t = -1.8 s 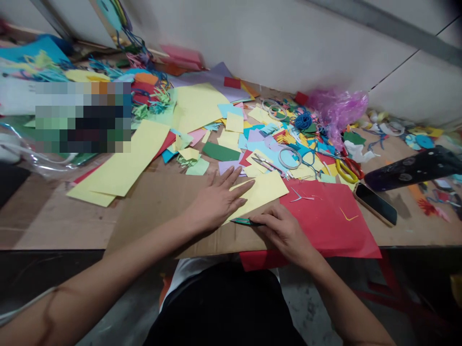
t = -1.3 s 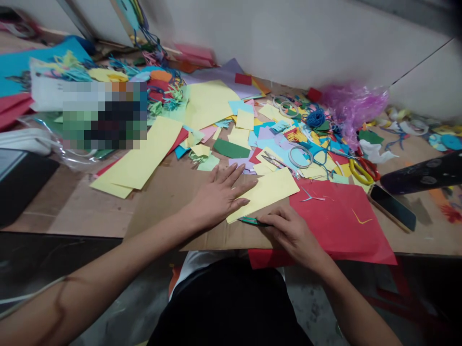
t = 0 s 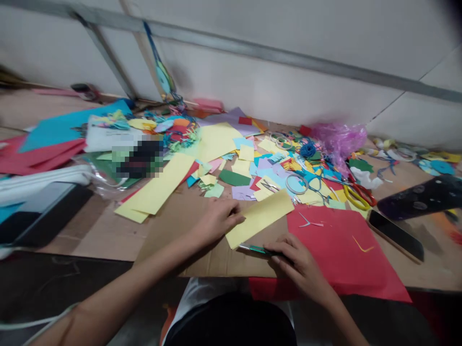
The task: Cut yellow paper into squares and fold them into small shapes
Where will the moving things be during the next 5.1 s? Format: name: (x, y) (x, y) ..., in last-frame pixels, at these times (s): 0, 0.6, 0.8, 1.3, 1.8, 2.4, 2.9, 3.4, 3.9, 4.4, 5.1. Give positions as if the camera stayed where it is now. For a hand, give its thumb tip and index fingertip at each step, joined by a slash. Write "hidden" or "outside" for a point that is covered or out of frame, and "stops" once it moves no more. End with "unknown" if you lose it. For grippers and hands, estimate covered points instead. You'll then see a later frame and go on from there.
green utility knife: (257, 250) (260, 250) (260, 250) (261, 251) (261, 250) (265, 249) (278, 232) (270, 228) (270, 227) (276, 221) (274, 221)
yellow paper strip: (260, 217) (239, 193) (196, 183) (173, 179) (159, 187) stops
yellow paper strip: hidden (259, 220) (259, 220) (259, 220) (258, 216) (211, 199) (202, 206) (201, 211) (203, 215) (222, 228) (223, 232)
left hand: (243, 216)/(237, 220) (216, 194)/(215, 206) (176, 179)/(178, 184) (175, 178)/(174, 167) (242, 223)/(244, 210) (223, 209)/(222, 208) (232, 217)/(234, 210) (226, 204)/(227, 200) (226, 204)/(227, 202) (240, 207)/(238, 213) (244, 211)/(242, 217)
right hand: (276, 256)/(265, 249) (275, 256)/(265, 249) (276, 256)/(265, 249) (275, 256)/(265, 250) (276, 257)/(265, 250) (279, 254)/(268, 246) (294, 241)/(283, 232) (284, 233)/(275, 226) (284, 233)/(274, 225) (288, 228)/(280, 221) (289, 228)/(279, 220)

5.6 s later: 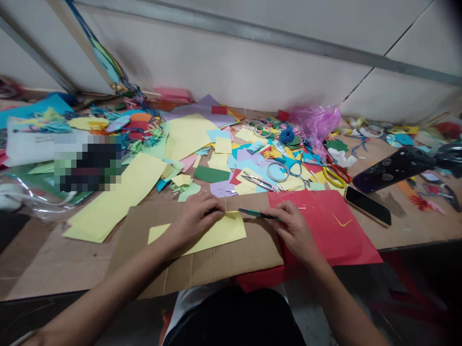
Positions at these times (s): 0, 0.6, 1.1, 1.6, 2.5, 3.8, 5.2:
green utility knife: (257, 214) (255, 224) (257, 210) (256, 215) (255, 225) (253, 234) (257, 230)
yellow paper strip: (202, 235) (203, 230) (204, 233) (204, 233) (201, 229) (201, 229) (231, 216)
left hand: (224, 209)/(223, 216) (223, 205)/(222, 210) (226, 208)/(224, 214) (225, 207)/(223, 214) (224, 213)/(231, 208) (238, 231)/(250, 215) (243, 220)/(254, 206)
right hand: (272, 218)/(262, 211) (273, 223)/(261, 219) (273, 214)/(263, 208) (273, 217)/(262, 212) (270, 223)/(260, 221) (270, 234)/(259, 231) (273, 234)/(262, 229)

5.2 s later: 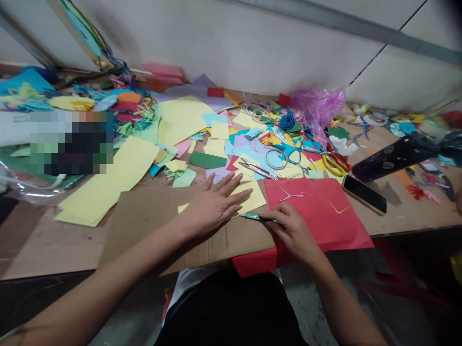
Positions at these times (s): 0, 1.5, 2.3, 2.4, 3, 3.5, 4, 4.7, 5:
green utility knife: (253, 216) (248, 220) (242, 224) (243, 224) (235, 232) (231, 240) (303, 200) (300, 194) (301, 196)
yellow paper strip: (227, 203) (244, 198) (246, 198) (244, 199) (243, 199) (243, 200) (239, 201) (240, 196) (242, 190)
left hand: (240, 206)/(251, 193) (238, 206)/(246, 190) (235, 205)/(244, 189) (229, 207)/(240, 191) unknown
right hand: (269, 220)/(259, 215) (262, 225)/(252, 220) (256, 229)/(245, 225) (257, 229)/(246, 225) (247, 237)/(237, 234) (246, 244)/(233, 241) (310, 208)/(306, 198) (307, 206)/(305, 197) (307, 203)/(305, 192)

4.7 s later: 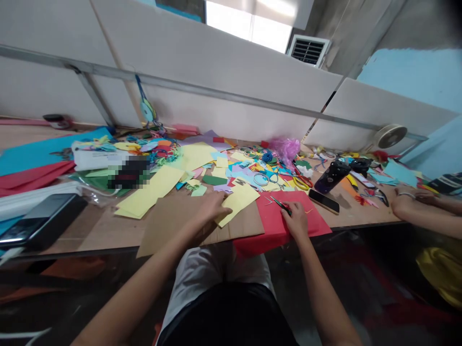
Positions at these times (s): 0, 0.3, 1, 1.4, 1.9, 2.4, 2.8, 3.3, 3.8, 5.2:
green utility knife: (282, 206) (282, 206) (287, 212) (290, 216) stops
yellow paper strip: (237, 203) (238, 197) (233, 145) (218, 153) (210, 159) (209, 158) (207, 157) (208, 159) (208, 159) hidden
small metal thread snips: (244, 183) (244, 183) (244, 183) (241, 180) (242, 186) (248, 168) (244, 170) (239, 176) stops
left hand: (230, 210)/(228, 200) (229, 205)/(226, 203) (210, 150)/(204, 147) (231, 166)/(231, 171) (224, 168)/(226, 172) (225, 168)/(225, 174) (224, 167)/(223, 170) (224, 169)/(224, 172) (226, 169)/(225, 175) unknown
right hand: (284, 208)/(283, 203) (282, 203)/(281, 198) (250, 160)/(253, 161) (240, 172)/(240, 175) (245, 188)/(245, 186) (247, 167)/(248, 170) (243, 169)/(239, 173) (237, 177)/(239, 181) stops

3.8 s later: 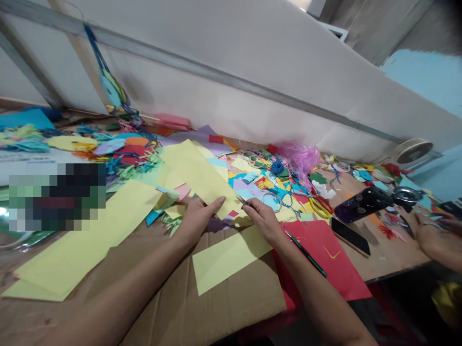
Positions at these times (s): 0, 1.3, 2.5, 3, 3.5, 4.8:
yellow paper strip: (201, 179) hidden (206, 182) (207, 182) stops

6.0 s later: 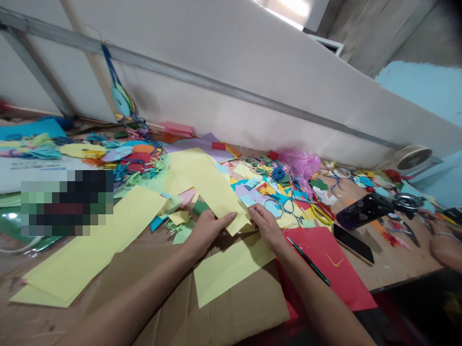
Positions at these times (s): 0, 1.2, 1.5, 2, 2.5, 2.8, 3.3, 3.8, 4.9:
yellow paper strip: (214, 192) (219, 199) (217, 198) (217, 197) (218, 199) (220, 201) (223, 202) stops
left hand: (240, 213)/(239, 214) (232, 206)/(232, 203) (228, 201)/(227, 198) (225, 201)/(224, 196) (228, 203)/(227, 200) (231, 206)/(231, 202) (233, 206)/(235, 203) (232, 206)/(234, 201) (233, 209)/(234, 207)

